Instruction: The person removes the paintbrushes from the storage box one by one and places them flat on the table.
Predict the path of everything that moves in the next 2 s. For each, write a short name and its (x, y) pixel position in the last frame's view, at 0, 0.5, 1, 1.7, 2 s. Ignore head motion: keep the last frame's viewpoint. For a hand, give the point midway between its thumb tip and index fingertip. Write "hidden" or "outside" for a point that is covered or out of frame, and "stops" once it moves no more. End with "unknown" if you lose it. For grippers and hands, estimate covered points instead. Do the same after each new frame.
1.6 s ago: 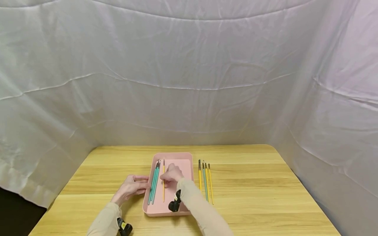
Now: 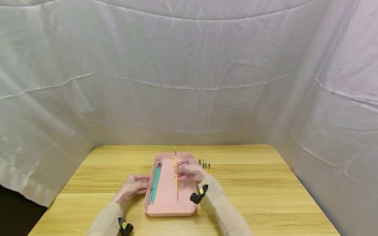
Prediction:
thin yellow paintbrush: (176, 171) (187, 169) (197, 171) (210, 175) (214, 177)
right hand: (176, 169) (186, 167) (197, 170) (210, 175) (213, 176)

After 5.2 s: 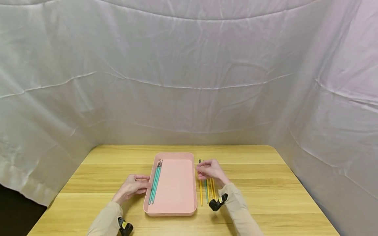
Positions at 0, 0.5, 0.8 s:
right hand: (198, 168) (187, 166) (180, 165)

